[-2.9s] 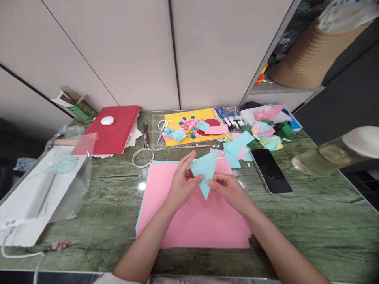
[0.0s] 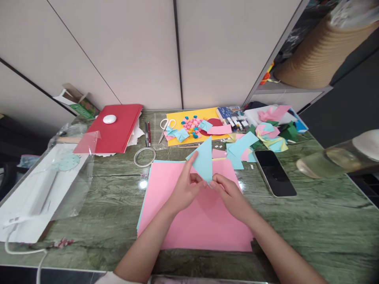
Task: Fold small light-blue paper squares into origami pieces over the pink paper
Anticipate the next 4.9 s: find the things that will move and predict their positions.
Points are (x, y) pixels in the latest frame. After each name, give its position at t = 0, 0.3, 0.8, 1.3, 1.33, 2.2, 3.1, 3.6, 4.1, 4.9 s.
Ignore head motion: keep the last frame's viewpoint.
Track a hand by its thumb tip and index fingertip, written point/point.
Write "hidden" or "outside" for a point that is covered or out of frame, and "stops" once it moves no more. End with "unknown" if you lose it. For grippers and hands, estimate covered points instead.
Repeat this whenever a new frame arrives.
light-blue origami paper square: (203, 160) (202, 159) (203, 162) (214, 171) (214, 171) (204, 176) (202, 186) (195, 192) (204, 181) (176, 170)
left hand: (208, 182)/(197, 154) (204, 182)/(194, 153) (211, 183)/(196, 154) (216, 193)/(207, 161) (217, 191)/(206, 159) (209, 189)/(210, 172) (206, 176)/(198, 183) (201, 178)/(201, 171) (189, 162)/(200, 166) (178, 160)/(175, 163)
right hand: (211, 182)/(217, 191) (211, 183)/(218, 192) (207, 189)/(211, 189) (213, 182)/(212, 182) (213, 181)/(213, 182) (223, 182)/(220, 177) (215, 187)/(220, 192) (214, 184)/(211, 180) (214, 187)/(218, 191) (214, 192)/(219, 197)

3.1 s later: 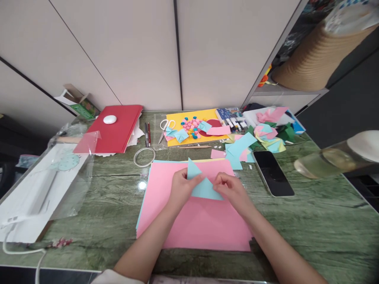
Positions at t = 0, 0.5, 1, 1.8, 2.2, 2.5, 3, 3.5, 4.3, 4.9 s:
light-blue origami paper square: (201, 185) (194, 190) (203, 180) (175, 169) (197, 185) (200, 187) (190, 179) (198, 195) (203, 190) (189, 177)
left hand: (205, 175)/(197, 182) (200, 177)/(201, 170) (188, 162)/(199, 165) (177, 159)/(175, 163) (201, 173)/(195, 177) (206, 178)/(201, 181) (192, 168)/(189, 170) (205, 184)/(206, 171) (208, 180)/(199, 186) (191, 165)/(190, 167)
right hand: (214, 186)/(219, 191) (212, 183)/(210, 179) (212, 186)/(216, 190) (213, 191)/(218, 196) (209, 183)/(207, 185) (210, 185)/(210, 188) (214, 187)/(216, 191) (211, 184)/(206, 179) (212, 188)/(216, 193) (205, 191)/(204, 176)

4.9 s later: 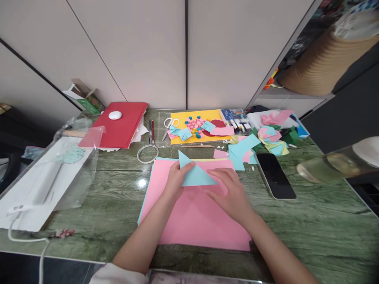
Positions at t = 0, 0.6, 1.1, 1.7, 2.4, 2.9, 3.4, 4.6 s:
light-blue origami paper square: (193, 174) (196, 174) (208, 175) (220, 174) (217, 185) (218, 185) (221, 187) (223, 190)
left hand: (196, 163)/(194, 165) (186, 156)/(202, 160) (205, 171)/(206, 168) (216, 181)/(222, 182) (217, 190)/(222, 182) (218, 190)/(223, 170) (219, 191)/(225, 173) (220, 196)/(226, 172)
right hand: (208, 189)/(208, 174) (214, 179)/(212, 180) (224, 172)/(224, 175) (226, 172)/(223, 170) (215, 181)/(214, 174) (221, 174)/(222, 179) (229, 172)/(230, 179) (233, 170)/(232, 176)

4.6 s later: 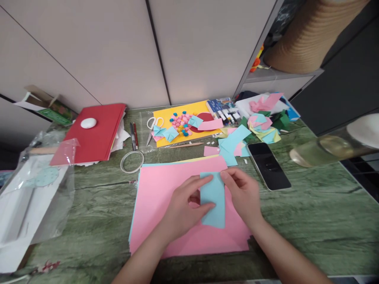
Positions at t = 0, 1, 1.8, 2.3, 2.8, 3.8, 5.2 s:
light-blue origami paper square: (213, 200) (213, 200) (209, 194) (208, 193) (206, 189) (203, 184) (199, 177)
left hand: (211, 205)/(213, 178) (211, 205)/(215, 178) (208, 198)/(209, 173) (207, 198)/(208, 175) (204, 195)/(205, 172) (204, 196)/(200, 166) (200, 189)/(193, 161)
right hand: (221, 174)/(220, 181) (223, 174)/(223, 183) (214, 177)/(221, 187) (214, 179)/(220, 186) (211, 182)/(217, 188) (209, 182)/(215, 190) (207, 182)/(212, 189)

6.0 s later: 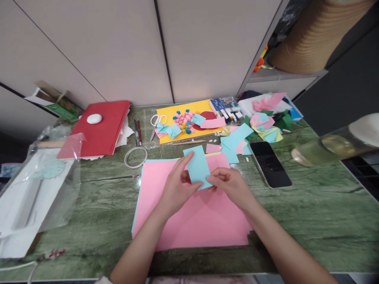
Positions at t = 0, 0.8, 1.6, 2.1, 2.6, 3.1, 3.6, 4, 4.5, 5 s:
light-blue origami paper square: (198, 167) (196, 166) (203, 183) (206, 188) (214, 190) (216, 191) (218, 191) (218, 192) (215, 189) (213, 185)
left hand: (203, 183)/(193, 153) (202, 182)/(190, 151) (199, 176)/(192, 165) (204, 184)/(205, 172) (212, 193)/(212, 170) (214, 199)/(215, 170) (218, 205)/(216, 170) (217, 206)/(215, 169) (214, 204)/(210, 166) (213, 200)/(205, 162)
right hand: (208, 178)/(210, 183) (207, 179)/(209, 183) (211, 175)/(218, 182) (215, 173)/(219, 180) (223, 166)/(228, 178) (227, 165)/(229, 177) (230, 164)/(231, 176) (230, 167)/(235, 185) (224, 171)/(230, 189) (219, 176)/(228, 193)

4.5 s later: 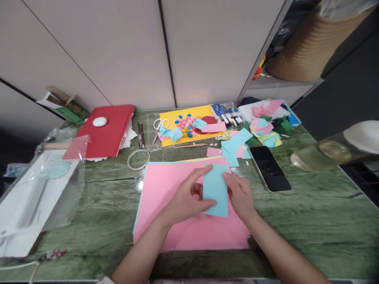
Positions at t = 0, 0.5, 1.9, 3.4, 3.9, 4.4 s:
light-blue origami paper square: (216, 190) (213, 187) (200, 171) (206, 179) (197, 169) (197, 174)
left hand: (215, 204)/(211, 168) (213, 201)/(206, 164) (205, 188)/(200, 160) (210, 198)/(207, 166) (204, 187)/(197, 158) (190, 177)/(189, 154)
right hand: (224, 174)/(230, 191) (220, 178)/(228, 195) (211, 181)/(217, 199) (215, 181)/(223, 197) (212, 184)/(218, 200) (214, 185)/(224, 206)

